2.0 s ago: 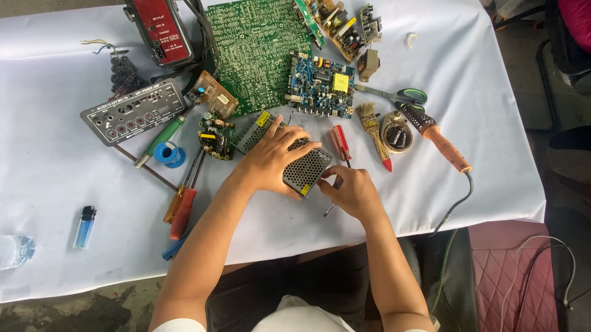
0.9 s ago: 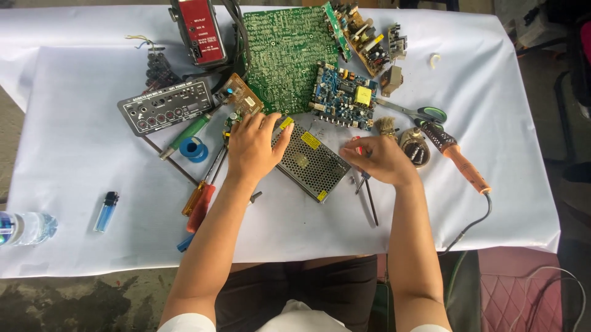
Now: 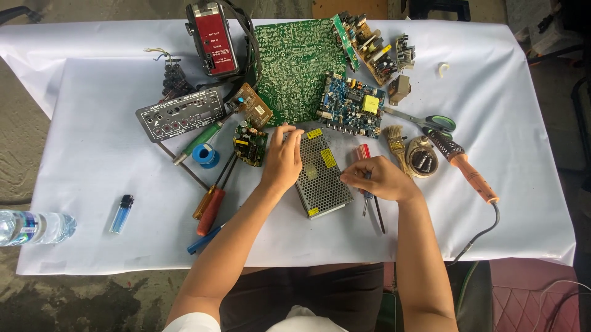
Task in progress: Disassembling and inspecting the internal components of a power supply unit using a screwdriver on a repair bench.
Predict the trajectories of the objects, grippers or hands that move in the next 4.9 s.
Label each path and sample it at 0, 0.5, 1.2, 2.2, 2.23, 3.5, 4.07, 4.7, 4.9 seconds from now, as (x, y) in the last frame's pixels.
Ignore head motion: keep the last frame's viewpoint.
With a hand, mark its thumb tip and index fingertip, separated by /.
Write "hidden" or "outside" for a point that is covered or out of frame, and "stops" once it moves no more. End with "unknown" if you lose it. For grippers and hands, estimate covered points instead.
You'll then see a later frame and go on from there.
power supply unit: (318, 172) (314, 175) (311, 173) (309, 180) (307, 181) (305, 180) (314, 183) (309, 177) (307, 179)
perforated metal cover: (319, 172) (315, 174) (311, 172) (309, 179) (307, 180) (304, 179) (314, 182) (310, 176) (308, 179)
stubby blue-gray screwdriver: (368, 193) (367, 204) (370, 184) (376, 179) (379, 176) (386, 180) (380, 182) (368, 185) (366, 186)
left hand: (296, 140)/(301, 133) (304, 147)/(296, 121) (319, 192)/(318, 147) (307, 208)/(316, 166) (305, 209)/(315, 168) (296, 202)/(287, 175) (317, 210)/(308, 181) (321, 194)/(307, 169) (322, 178)/(299, 162)
right hand: (343, 180)/(343, 182) (340, 190)/(333, 189) (349, 177)/(342, 152) (351, 179)/(348, 151) (357, 173)/(353, 150) (371, 168)/(361, 160) (356, 178)/(351, 159) (343, 188)/(338, 156) (339, 187)/(334, 152)

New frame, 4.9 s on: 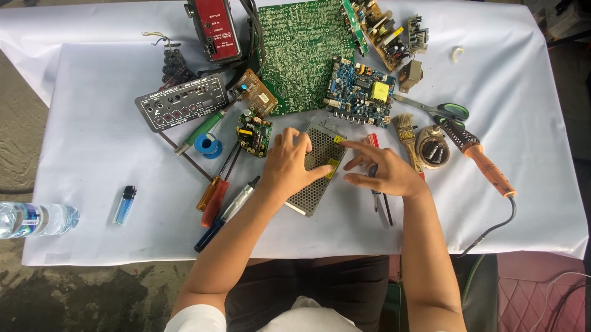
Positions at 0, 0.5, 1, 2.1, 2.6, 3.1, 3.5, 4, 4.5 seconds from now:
power supply unit: (312, 171) (325, 169) (329, 168) (332, 167) stops
perforated metal cover: (313, 171) (325, 169) (331, 167) (336, 164) (341, 162) stops
left hand: (328, 169)/(304, 153) (306, 137)/(287, 115) (300, 136)/(293, 108) (298, 121)/(294, 125) (292, 115)/(296, 120) (307, 123)/(297, 125) (297, 114)/(299, 123) stops
right hand: (346, 179)/(341, 143) (348, 164)/(344, 129) (350, 169)/(345, 153) (359, 166)/(354, 150) (360, 163)/(350, 153) stops

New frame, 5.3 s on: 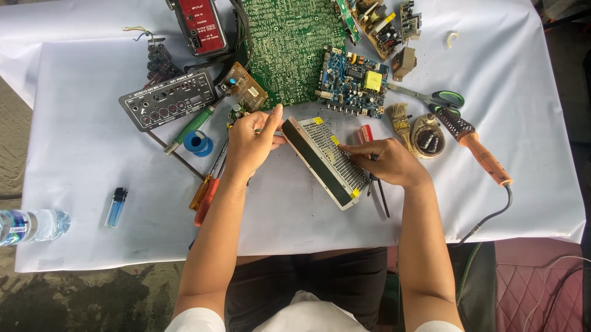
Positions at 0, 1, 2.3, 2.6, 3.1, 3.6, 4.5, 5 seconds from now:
power supply unit: (325, 162) (321, 164) (314, 164) (314, 164) (315, 163) (310, 164) (315, 171) (299, 171)
perforated metal cover: (331, 159) (322, 163) (315, 164) (315, 164) (315, 163) (311, 163) (315, 170) (296, 167)
stubby blue-gray screwdriver: (373, 173) (370, 176) (367, 179) (368, 180) (368, 180) (365, 177) (359, 168) (350, 171)
left hand: (284, 106)/(283, 123) (284, 114)/(277, 126) (339, 153)/(307, 117) (334, 154)/(308, 117) (330, 153)/(304, 117) (323, 155)/(305, 115) (336, 213)/(312, 126) (297, 197)/(307, 120)
right hand: (354, 159)/(342, 150) (351, 165)/(340, 144) (341, 172)/(333, 150) (350, 163)/(336, 139) (348, 164)/(332, 154) (342, 164)/(329, 157) (325, 180)/(329, 143) (317, 177)/(316, 149)

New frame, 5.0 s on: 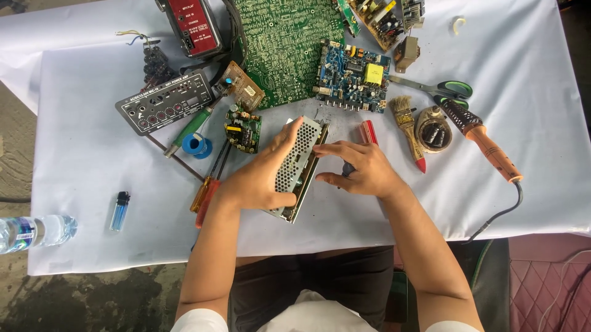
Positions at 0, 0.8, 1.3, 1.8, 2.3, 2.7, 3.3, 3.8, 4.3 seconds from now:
power supply unit: (295, 171) (284, 171) (282, 169) (281, 168) (279, 168) (280, 166) (288, 169) (291, 171) (294, 171)
perforated metal cover: (292, 166) (278, 161) (276, 159) (274, 159) (275, 161) (276, 161) (288, 163) (291, 165) (297, 166)
stubby blue-gray screwdriver: (348, 169) (343, 175) (342, 176) (341, 176) (337, 173) (335, 173) hidden hidden hidden
left hand: (293, 197)/(301, 117) (272, 190)/(290, 119) (273, 190)/(289, 116) (271, 190)/(287, 117) (272, 190)/(288, 120) (274, 193)/(290, 121) (281, 199)/(290, 125) (281, 206)/(292, 134) (284, 202)/(297, 135)
right hand: (315, 176)/(312, 147) (314, 171)/(313, 171) (315, 171)/(317, 173) (315, 171)/(318, 174) (309, 171)/(305, 163) (309, 169)/(302, 164) (307, 165)/(308, 165) (317, 163)/(310, 164) (318, 175)/(319, 178)

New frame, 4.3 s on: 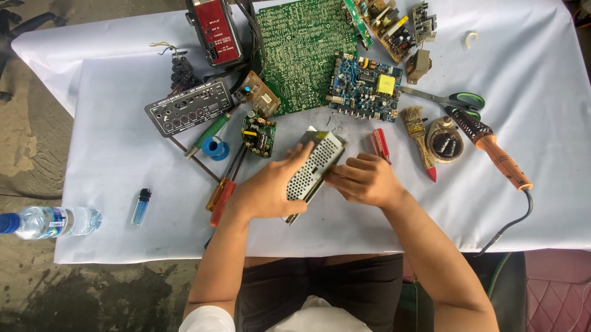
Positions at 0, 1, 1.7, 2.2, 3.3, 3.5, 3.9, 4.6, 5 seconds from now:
power supply unit: (307, 173) (318, 165) (321, 165) stops
perforated metal cover: (309, 169) (318, 165) (320, 164) (324, 159) (326, 155) (327, 152) (328, 145) (330, 136) (329, 143)
stubby blue-gray screwdriver: hidden (379, 132) (359, 139) (365, 139) (353, 132) (353, 130) stops
left hand: (296, 202)/(310, 139) (289, 199)/(301, 127) (293, 195)/(288, 122) (296, 197)/(288, 122) (294, 197)/(277, 115) (294, 197)/(276, 114) (296, 196)/(275, 114) (297, 198)/(285, 121) (302, 199)/(291, 121)
right hand: (330, 177)/(330, 181) (370, 143)/(355, 140) (354, 192)/(337, 149) (350, 186)/(343, 147) (350, 176)/(348, 143) (350, 170)/(347, 140) (353, 159)/(350, 137) (356, 145)/(354, 138) (353, 157)/(351, 137)

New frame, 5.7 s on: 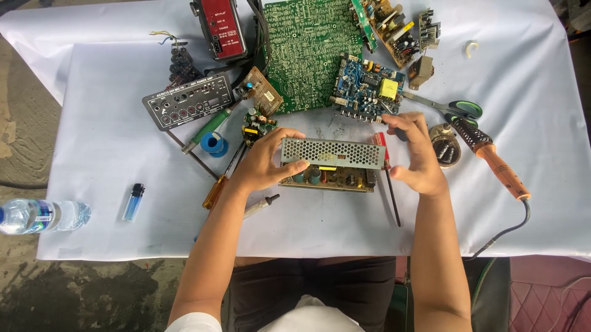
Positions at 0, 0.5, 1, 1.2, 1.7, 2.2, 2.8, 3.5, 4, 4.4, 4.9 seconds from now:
perforated metal cover: (332, 153) (332, 150) (334, 129) (332, 131) (332, 136) (332, 136) (332, 146) (332, 142) (332, 142) (331, 143) (332, 137)
stubby blue-gray screwdriver: (399, 128) hidden hidden hidden hidden (451, 124) (437, 127) (437, 127) (435, 129) (433, 130) (434, 142)
left hand: (305, 166)/(304, 134) (300, 161)/(293, 143) (300, 138)/(291, 134) (301, 144)/(291, 131) (298, 147)/(299, 127) (293, 148)/(300, 118) (293, 144)/(302, 123) (294, 146)/(305, 128) (295, 147)/(304, 129) (295, 146)/(303, 129) (285, 150)/(299, 125)
right hand: (392, 176)/(386, 117) (348, 194)/(357, 132) (351, 194)/(373, 156) (347, 196)/(378, 163) (359, 166)/(375, 163) (444, 118)/(485, 104) (430, 121)/(467, 108) (441, 128)/(472, 110) (440, 131)/(465, 111) (438, 133)/(461, 114) (444, 147)/(449, 124)

